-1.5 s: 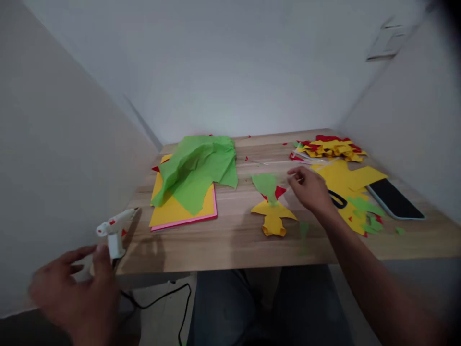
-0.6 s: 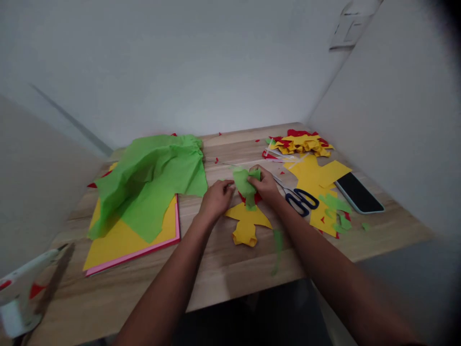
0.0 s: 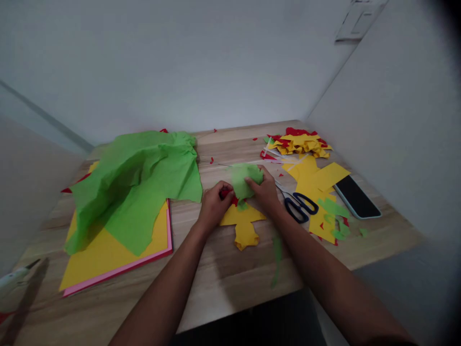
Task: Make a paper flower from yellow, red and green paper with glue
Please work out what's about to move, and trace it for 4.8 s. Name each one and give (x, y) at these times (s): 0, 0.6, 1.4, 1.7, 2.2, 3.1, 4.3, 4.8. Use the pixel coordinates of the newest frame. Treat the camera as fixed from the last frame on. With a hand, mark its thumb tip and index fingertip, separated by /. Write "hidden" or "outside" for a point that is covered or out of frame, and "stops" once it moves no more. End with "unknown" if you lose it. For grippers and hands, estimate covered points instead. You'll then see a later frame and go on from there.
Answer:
yellow, red and green paper flower: (243, 207) (246, 201) (249, 200) (249, 200) (238, 200) (238, 200) (232, 203) (235, 207)
left hand: (232, 193)/(232, 192) (245, 203)/(233, 180) (250, 201)/(245, 196) (249, 199)/(242, 197) (239, 197)/(230, 195) (234, 192)/(233, 197) (228, 189)/(219, 185) (233, 192)/(220, 181)
right hand: (247, 178)/(250, 172) (252, 173)/(256, 169) (256, 171)/(263, 165) (261, 168)/(257, 166) (250, 178)/(248, 170) (241, 185)/(245, 187) (242, 187)/(236, 179) (236, 190)/(239, 168)

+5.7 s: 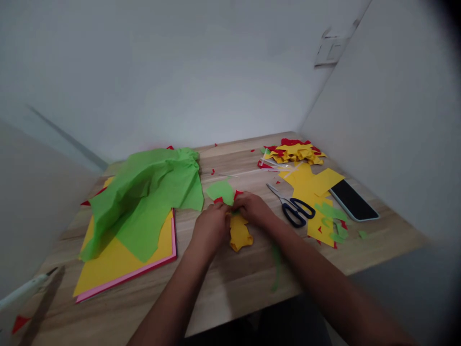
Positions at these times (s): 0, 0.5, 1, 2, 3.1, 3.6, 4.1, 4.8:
yellow, red and green paper flower: (233, 213) (231, 213) (233, 217) (232, 225) stops
large green crepe paper sheet: (144, 197) (144, 197) (144, 197) (144, 197) (144, 197) (149, 188) (154, 190) (161, 194)
left hand: (226, 214)/(232, 210) (231, 229)/(231, 216) (228, 231)/(221, 220) (167, 270)/(162, 263) (153, 275)/(155, 272) (93, 223)/(87, 224) unknown
right hand: (242, 208)/(231, 213) (242, 206)/(233, 212) (249, 195)/(241, 196) (284, 262)/(281, 249) (285, 241)/(284, 227) (279, 243)/(279, 232) (297, 218)/(298, 209) (297, 214)/(298, 202)

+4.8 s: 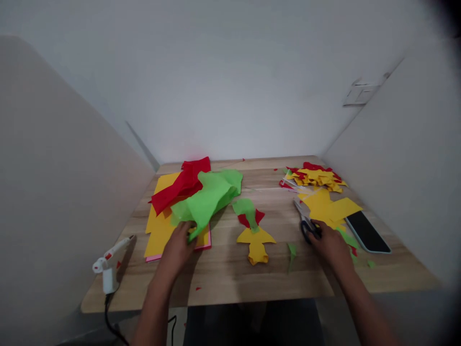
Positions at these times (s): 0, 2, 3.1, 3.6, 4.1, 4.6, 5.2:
large green crepe paper sheet: (207, 198) (174, 205) stops
large red crepe paper sheet: (180, 185) (192, 185) (209, 215) (208, 220) (208, 219) (205, 222) (199, 228)
black-handled scissors: (306, 221) (306, 228) (231, 315) (206, 298) (206, 302) (206, 307) (191, 312)
left hand: (196, 239)/(194, 234) (171, 203)/(162, 190) (187, 270)/(188, 272) (181, 277)/(180, 277) (187, 277)/(189, 292) (182, 281)/(181, 299) (161, 306)/(154, 324)
right hand: (311, 233)/(313, 223) (316, 234)/(315, 229) outside/(225, 322) (190, 319)/(198, 307) (190, 318)/(199, 306) (190, 326)/(199, 316) (178, 330)/(187, 320)

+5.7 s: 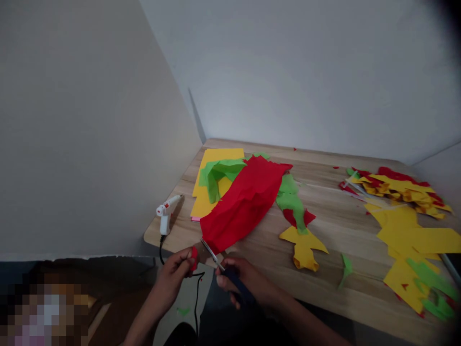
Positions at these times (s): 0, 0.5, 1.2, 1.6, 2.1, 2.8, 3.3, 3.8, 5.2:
large green crepe paper sheet: (220, 176) (220, 176) (220, 176) (222, 159) (207, 157) (205, 153) stops
large red crepe paper sheet: (245, 201) (245, 201) (243, 190) (229, 176) (215, 177) (220, 174) stops
black-handled scissors: (227, 274) (349, 246) (377, 232) (390, 236) stops
thin red paper strip: (193, 258) (239, 236) (257, 201) (266, 185) (257, 190) (312, 199) (314, 197) (308, 198) (317, 195)
left hand: (197, 257)/(189, 271) (244, 241)/(231, 245) (266, 215)/(260, 214) (266, 188)/(264, 183) (262, 192)/(254, 188) (300, 201)/(303, 190) (307, 201)/(301, 206) (300, 199)/(295, 203) unknown
right hand: (211, 281)/(217, 276) (347, 249)/(352, 236) (381, 234)/(387, 227) (280, 191)/(277, 183) (271, 173)/(266, 171) (303, 198)/(304, 201) (313, 195)/(308, 192) (304, 199)/(305, 193) (322, 196)/(319, 201)

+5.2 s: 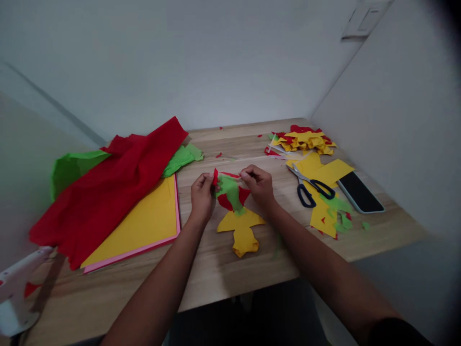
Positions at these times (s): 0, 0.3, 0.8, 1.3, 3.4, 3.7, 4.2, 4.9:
white hot glue gun: (16, 284) (16, 284) (16, 284) (16, 284) outside (210, 275) (298, 267) (290, 232)
thin red paper strip: (230, 175) (244, 179) (246, 204) (244, 222) stops
short red paper piece: hidden (214, 176) (212, 186) (204, 212) (204, 212) (204, 212) (204, 212) hidden
right hand: (242, 174)/(242, 179) (247, 171)/(248, 179) (244, 199)/(249, 206) (247, 213)/(252, 220) outside/(157, 335) outside/(182, 330) (277, 307)/(273, 284) (291, 238)/(280, 241)

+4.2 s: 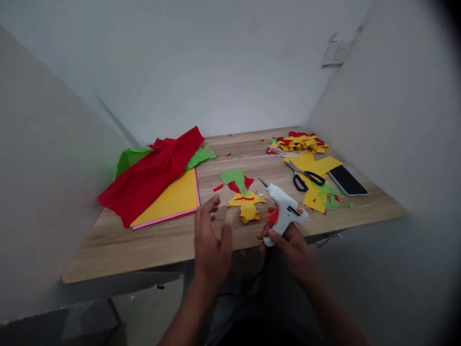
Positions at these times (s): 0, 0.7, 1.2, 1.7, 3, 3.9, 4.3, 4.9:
white hot glue gun: (283, 209) (279, 192) (263, 196) (256, 196) (264, 193) (292, 188) (287, 180) (279, 182)
thin red paper strip: (246, 198) (246, 198) (241, 196) (238, 196) hidden (239, 179) (248, 188) hidden
left hand: (227, 218)/(223, 199) (244, 199)/(243, 197) (238, 190)/(240, 191) (236, 200)/(242, 194) (235, 199)/(241, 194) (239, 181)/(236, 183) (250, 190)/(247, 188) (248, 183)/(246, 185)
right hand: (268, 230)/(267, 224) (281, 198)/(275, 204) (259, 204)/(269, 216) (254, 204)/(262, 213) (262, 201)/(280, 211) (290, 187)/(283, 199) (286, 176)/(283, 188) (279, 181)/(286, 184)

